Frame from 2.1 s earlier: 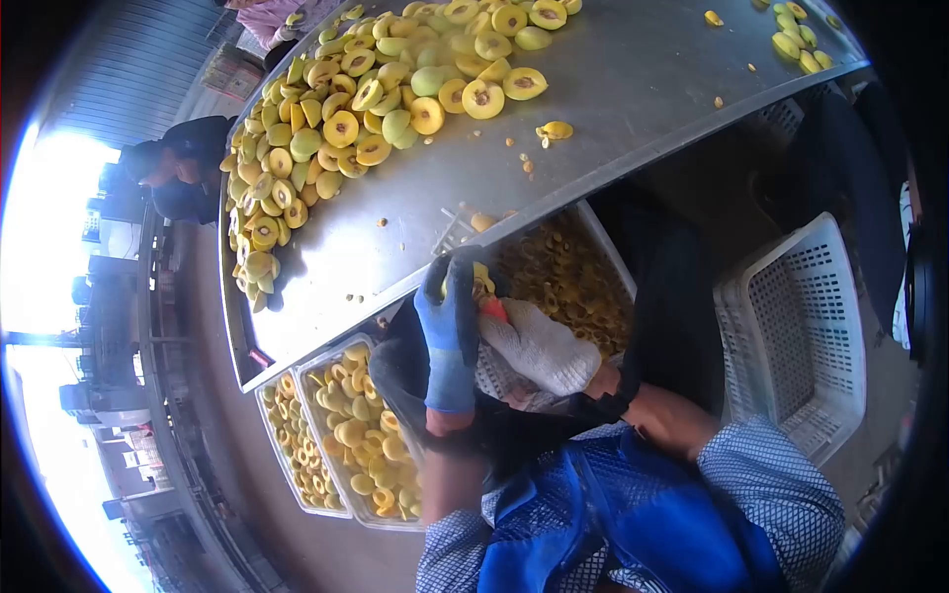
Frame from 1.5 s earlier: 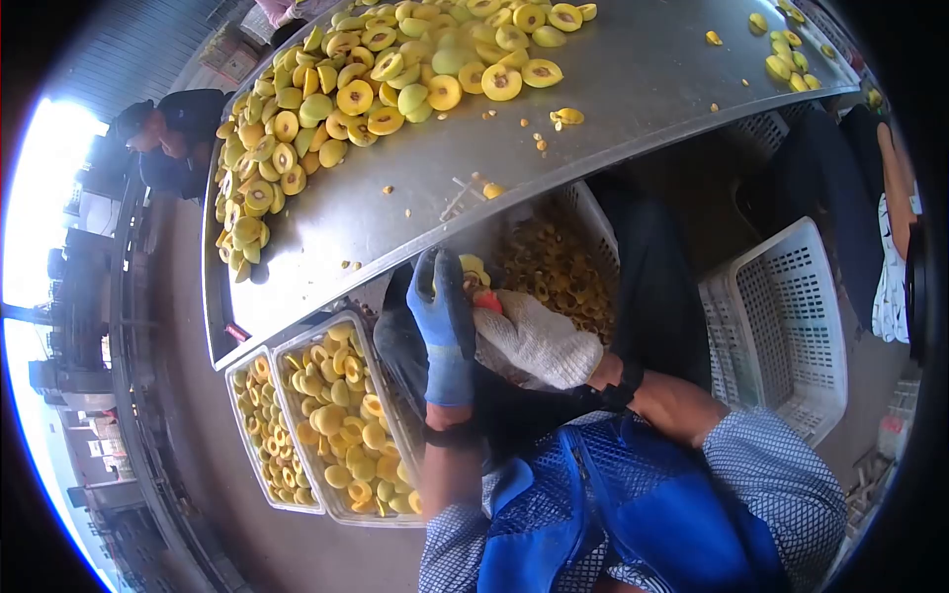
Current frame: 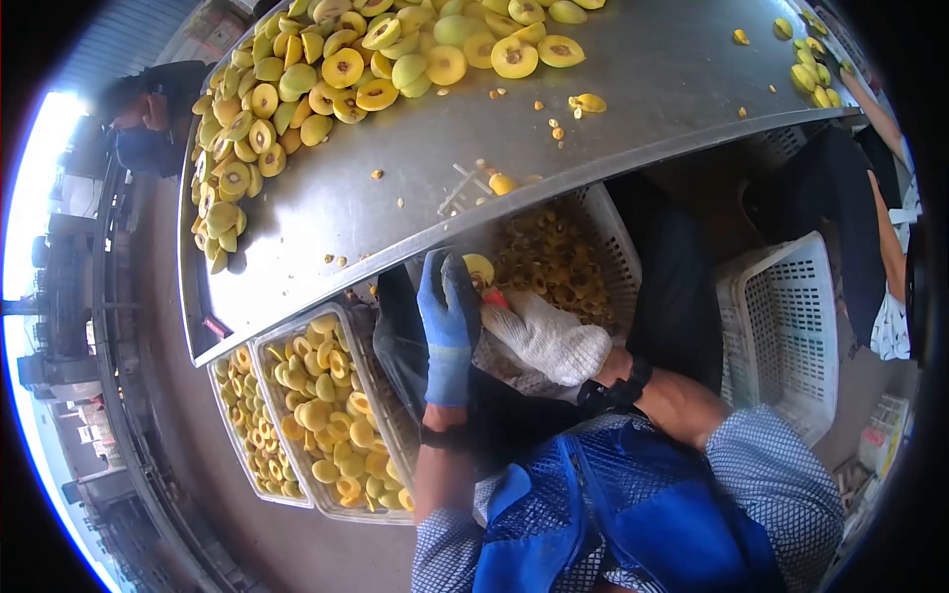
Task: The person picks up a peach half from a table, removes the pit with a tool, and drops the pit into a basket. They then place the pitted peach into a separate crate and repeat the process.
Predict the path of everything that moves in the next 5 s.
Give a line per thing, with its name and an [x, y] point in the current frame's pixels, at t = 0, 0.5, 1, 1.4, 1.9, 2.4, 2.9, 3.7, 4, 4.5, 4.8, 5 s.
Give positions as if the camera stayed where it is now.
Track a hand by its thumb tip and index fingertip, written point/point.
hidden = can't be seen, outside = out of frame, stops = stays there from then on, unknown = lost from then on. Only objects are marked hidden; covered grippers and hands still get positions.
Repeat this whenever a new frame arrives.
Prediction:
red-handled pitting tool: [494, 296] [504, 298] [504, 302] [502, 305] [507, 290] [506, 295] [502, 294] [499, 331] [520, 341] [539, 283] [544, 288] [546, 289]
yellow peach half: [476, 271] [487, 283] [490, 284] [492, 284] [478, 282] [484, 280] [485, 274] [503, 298] [425, 322] hidden hidden hidden
green-skinned peach half: [409, 70] [409, 70] [409, 70] [409, 70] [409, 70] [409, 70] [409, 70] [409, 70] [409, 70] [409, 70] [409, 44] [392, 94]
left hand: [449, 257]/[461, 254] [442, 258]/[481, 262] [468, 252]/[486, 262] [486, 286]/[477, 254] [444, 268]/[466, 259] [465, 273]/[466, 260] [465, 262]/[478, 262] [471, 285]/[520, 287] [374, 296]/[431, 287] [335, 249]/[309, 227] [439, 81]/[422, 59] [410, 100]/[393, 81]
right hand: [479, 313]/[485, 315] [495, 317]/[506, 310] [493, 320]/[504, 306] [494, 321]/[502, 310] [496, 307]/[503, 305] [498, 309]/[508, 308] [490, 303]/[497, 306] [508, 331]/[501, 360] [537, 326]/[524, 339] [541, 298]/[533, 314] [537, 299]/[545, 324] [543, 302]/[546, 321]

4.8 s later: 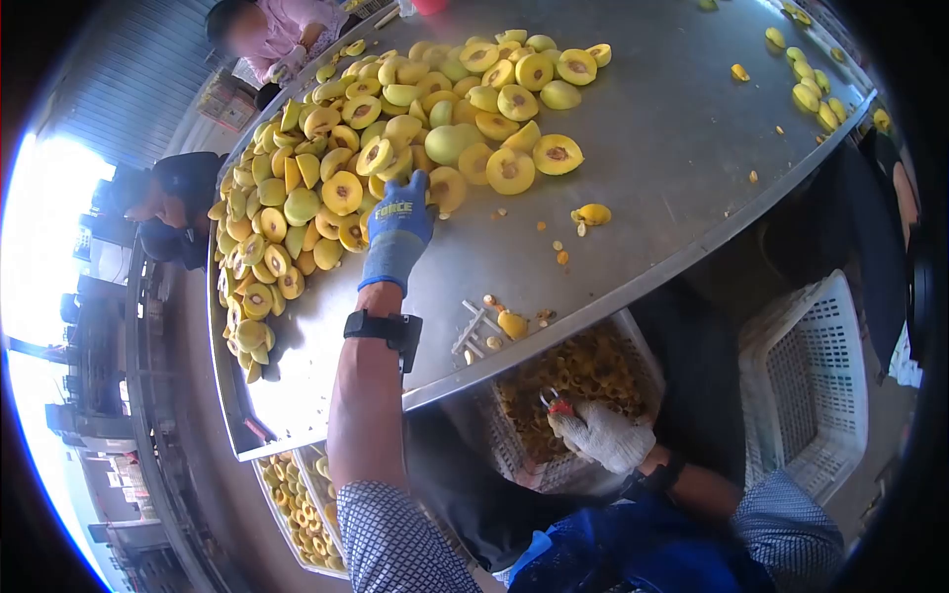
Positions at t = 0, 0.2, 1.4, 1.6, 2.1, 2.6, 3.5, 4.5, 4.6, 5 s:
red-handled pitting tool: [559, 406] [560, 411] [516, 433] [521, 437] [528, 434] [527, 436] [524, 468] [561, 413] [567, 408] [555, 423]
green-skinned peach half: [400, 168] [392, 230] [491, 417] [495, 415] [507, 407] [519, 409] [519, 456] hidden hidden hidden
pale green peach half: [414, 260] [414, 260] [414, 260] [414, 260] [414, 260] [414, 260] [414, 260] [414, 260] [422, 243] [425, 345]
left hand: [436, 209]/[416, 185] [409, 241]/[389, 220] [469, 418]/[474, 400] [479, 419]/[474, 404] [499, 411]/[487, 393] [496, 398]/[504, 385] [475, 432]/[531, 434] [445, 258]/[419, 225] [454, 250]/[429, 217] [433, 324]/[420, 293]
right hand: [552, 421]/[562, 437] [556, 428]/[562, 438] [508, 453]/[518, 437] [511, 458]/[519, 437] [519, 452]/[530, 439] [517, 452]/[518, 445] [527, 497]/[518, 486] [556, 425]/[559, 439] [561, 422]/[561, 435] [550, 438]/[555, 456]

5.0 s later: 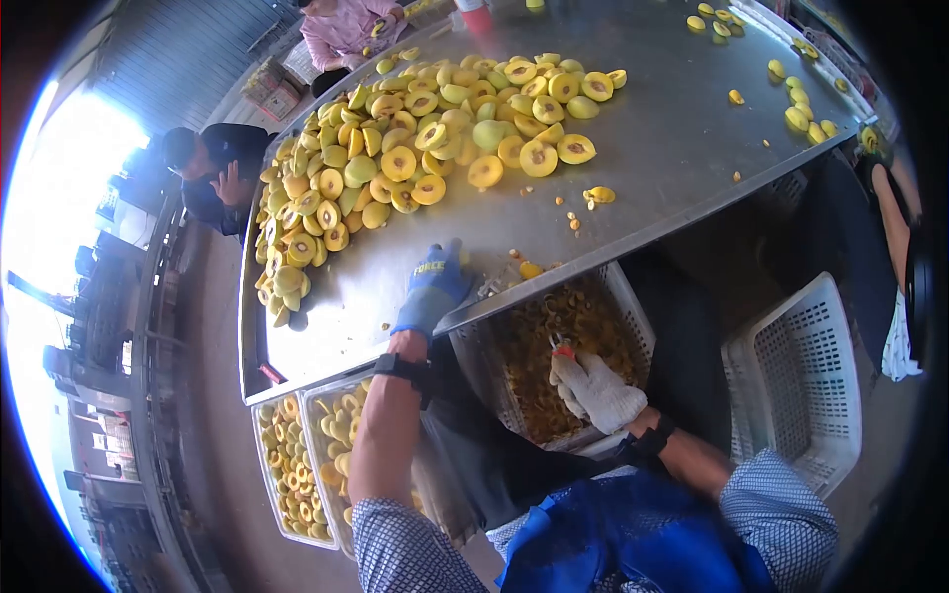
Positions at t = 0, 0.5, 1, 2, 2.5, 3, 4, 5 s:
red-handled pitting tool: [562, 350] [528, 350] [532, 354] [570, 360] [582, 340] [534, 329] [538, 357] [590, 335]
pale green peach half: [464, 262] [498, 337] [513, 336] hidden hidden hidden hidden hidden
orange-yellow peach half: [485, 170] [485, 170] [485, 170] [485, 170] [489, 171] [493, 309] [541, 332] hidden
left hand: [466, 267]/[458, 242] [467, 328]/[485, 299] [477, 323]/[506, 320] [396, 391]/[383, 383] [497, 174]/[474, 166] [488, 301]/[480, 291] [517, 309]/[535, 310] [532, 161]/[510, 138]
right hand: [558, 360]/[561, 385] [519, 369]/[534, 355] [521, 369]/[532, 362] [578, 361]/[574, 389] [580, 349]/[577, 364] [530, 349]/[540, 334] [546, 365]/[535, 385] [588, 338]/[583, 359]

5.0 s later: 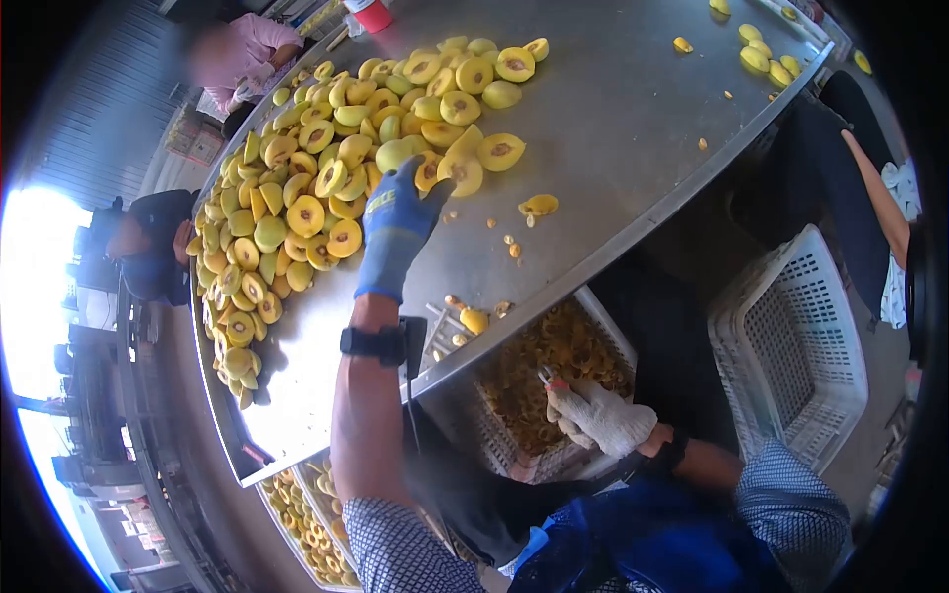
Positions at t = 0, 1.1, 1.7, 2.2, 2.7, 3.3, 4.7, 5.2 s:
red-handled pitting tool: [555, 384] [509, 423] [509, 420] [500, 449] [555, 410] [569, 372] [514, 435] [513, 436]
round yellow peach half: [461, 173] [482, 401] [490, 394] [510, 411] hidden hidden hidden hidden
wedge-shaped peach half: [467, 142] [467, 142] [467, 142] [467, 142] [467, 142] [481, 137] [498, 408] [504, 413]
left hand: [446, 187]/[415, 162] [445, 415]/[469, 380] [461, 395]/[473, 375] [490, 401]/[516, 397] [359, 485]/[336, 474] [520, 165]/[510, 134] [460, 413]/[486, 396] [478, 401]/[505, 399]
right hand: [553, 391]/[552, 411] [504, 447]/[518, 427] [504, 438]/[513, 427] [515, 451]/[507, 472] [560, 417]/[562, 440] [566, 383]/[562, 394] [509, 463]/[512, 439] [517, 447]/[518, 455]

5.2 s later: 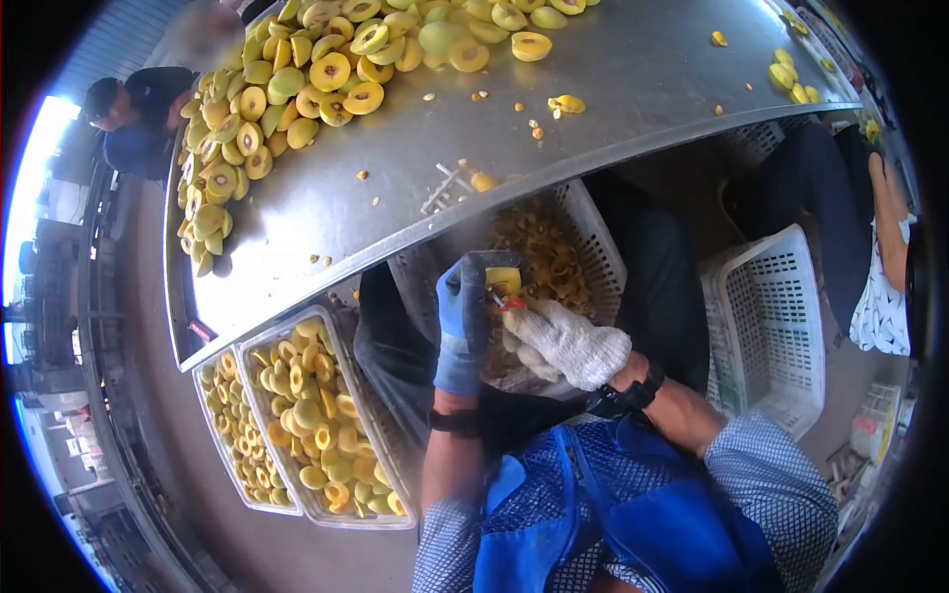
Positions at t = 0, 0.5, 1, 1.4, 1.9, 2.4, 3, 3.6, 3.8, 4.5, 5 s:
red-handled pitting tool: [512, 304] [535, 325] [558, 260] [587, 242] [579, 202] [538, 261] [532, 274] [535, 272] [544, 272] [515, 308] [510, 329]
wedge-shaped peach half: [503, 282] [482, 297] hidden hidden hidden hidden hidden hidden hidden hidden hidden
oval yellow peach half: [531, 46] [531, 46] [531, 46] [545, 54] [542, 208] [514, 236] [523, 246] [531, 246] [522, 261] [522, 273] [484, 286]
left hand: [483, 254]/[509, 263] [432, 260]/[478, 268] [467, 81]/[445, 65] [551, 64]/[535, 37] [533, 220]/[536, 182] [480, 236]/[503, 212] [514, 224]/[521, 235] [543, 239]/[540, 225] [538, 246]/[543, 252] [477, 238]/[527, 254] [418, 258]/[478, 254]
right hand: [516, 314]/[510, 330] [540, 316]/[524, 334] [570, 267]/[555, 288] [586, 249]/[578, 271] [560, 215]/[549, 216] [529, 280]/[540, 265] [525, 293]/[526, 281] [541, 285]/[528, 317] [550, 301]/[529, 324] [522, 314]/[510, 334] [520, 365]/[516, 345]

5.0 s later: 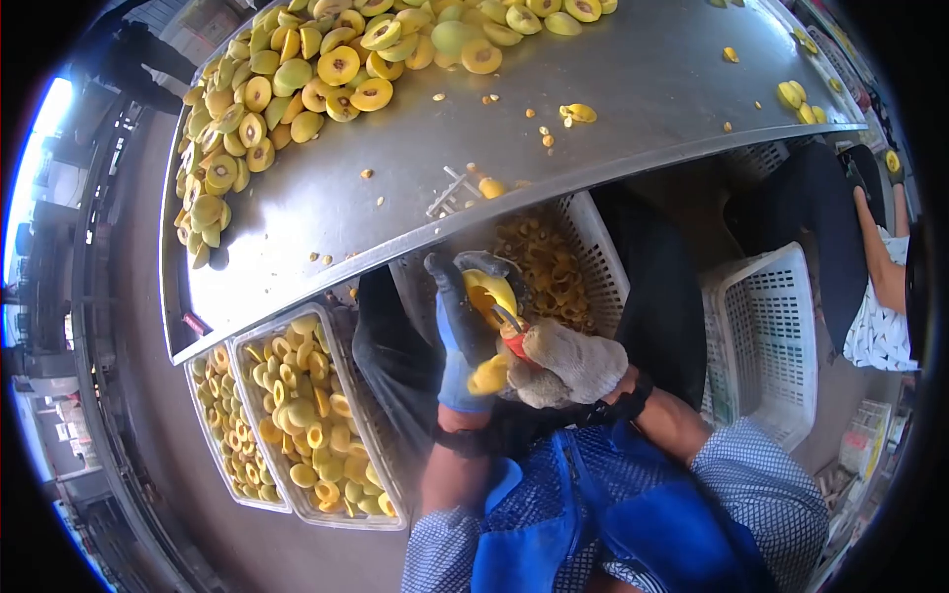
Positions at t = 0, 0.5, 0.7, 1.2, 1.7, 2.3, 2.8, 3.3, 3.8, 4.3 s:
red-handled pitting tool: [516, 339] [508, 321] [496, 325] [487, 341] [484, 342] [487, 345] [476, 347] [494, 344] stops
left hand: [423, 263]/[485, 262] [289, 399]/[281, 409] [288, 375]/[272, 375] [301, 499]/[293, 503] [293, 447]/[285, 448] [359, 472]/[348, 471] [353, 492]/[335, 489] [298, 460]/[288, 462] [268, 394]/[246, 387] [328, 471]/[308, 461]
right hand: [525, 377]/[520, 356] [503, 324]/[518, 347] [489, 332]/[507, 348] [482, 348]/[502, 353] [478, 349]/[501, 357] [480, 355]/[501, 357] [468, 360]/[494, 355] [485, 348]/[510, 343] [486, 346]/[510, 345] [479, 348]/[506, 346]

